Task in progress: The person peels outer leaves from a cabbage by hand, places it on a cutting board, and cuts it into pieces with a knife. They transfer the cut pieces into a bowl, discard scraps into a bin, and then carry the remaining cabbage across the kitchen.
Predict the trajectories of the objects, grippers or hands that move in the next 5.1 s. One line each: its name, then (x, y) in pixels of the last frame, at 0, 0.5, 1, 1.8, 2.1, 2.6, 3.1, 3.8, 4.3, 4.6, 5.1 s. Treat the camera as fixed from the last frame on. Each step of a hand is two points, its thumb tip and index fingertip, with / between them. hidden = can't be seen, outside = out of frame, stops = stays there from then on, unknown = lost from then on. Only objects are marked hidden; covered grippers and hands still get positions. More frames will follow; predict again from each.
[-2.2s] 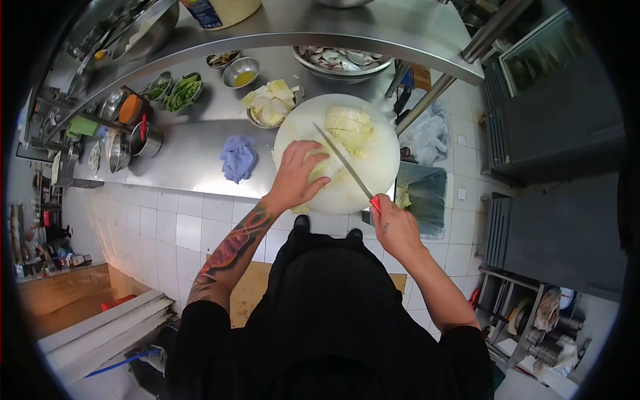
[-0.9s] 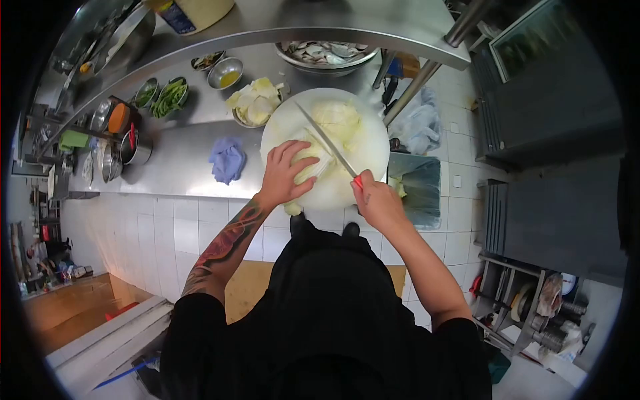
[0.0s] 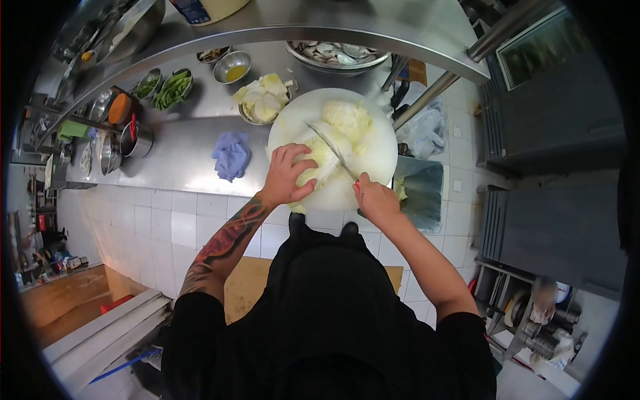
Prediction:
red-handled kitchen knife: (336, 156) (346, 165) (335, 173) (321, 157) (329, 166) (323, 183) (315, 168) (317, 188) (318, 190) (307, 175) (311, 185)
left hand: (312, 177)/(314, 162) (312, 177)/(313, 162) (312, 178)/(313, 162) (313, 176)/(314, 161) (307, 181)/(305, 164) (303, 183)/(304, 171) (306, 179)/(305, 168) (295, 194)/(289, 177) (298, 186)/(297, 177) (296, 185)/(295, 177) (293, 201)/(287, 185)
right hand: (356, 182)/(366, 183) (369, 194)/(379, 193) (361, 205)/(372, 207) (341, 186)/(352, 185) (351, 204)/(362, 201) (345, 220)/(357, 216) (333, 197)/(344, 196) (341, 222)/(351, 220) (340, 226)/(350, 224) (328, 202)/(339, 202) (336, 220)/(346, 215)

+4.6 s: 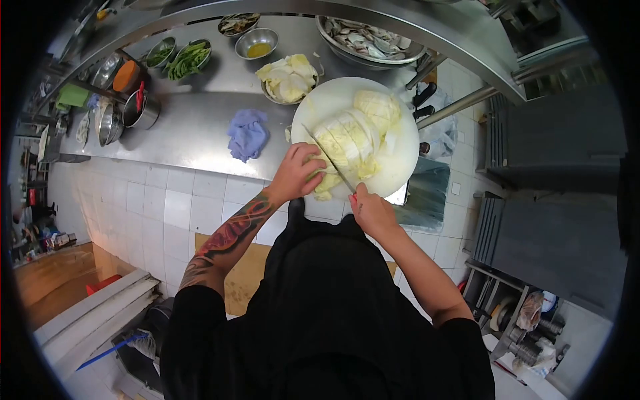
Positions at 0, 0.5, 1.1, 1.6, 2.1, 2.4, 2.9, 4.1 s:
red-handled kitchen knife: (332, 163) (339, 173) (331, 178) (437, 202) (416, 212) (407, 188) (415, 188) (415, 188)
large napa cabbage section: (341, 145) (341, 147) (342, 144) (343, 147) (344, 147) (347, 146) (345, 143) (324, 139)
left hand: (320, 172)/(322, 163) (317, 188)/(314, 171) (316, 174)/(315, 167) (314, 174)/(314, 168) (325, 191)/(314, 158) (336, 181)/(324, 140) (347, 182)/(334, 133) (332, 165)/(319, 127)
right hand: (351, 192)/(362, 194) (361, 211)/(371, 207) (352, 210)/(362, 208) (422, 230)/(423, 236) (418, 232)/(422, 230) (420, 189)/(423, 185) (345, 133)/(372, 111) (320, 124)/(331, 103)

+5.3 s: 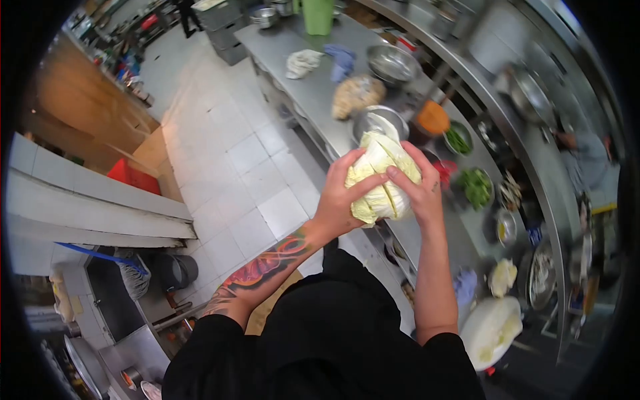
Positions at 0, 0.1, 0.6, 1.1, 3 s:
large napa cabbage section: (381, 180) (293, 127) (142, 94) (174, 32) hidden
left hand: (381, 208)/(387, 175) (302, 155)/(291, 120) (154, 104)/(138, 91) (178, 41)/(172, 29) (248, 21)/(246, 25)
right hand: (390, 167)/(397, 145) (295, 116)/(307, 96) (137, 88)/(146, 77) (172, 27)/(181, 21) (269, 12)/(270, 17)

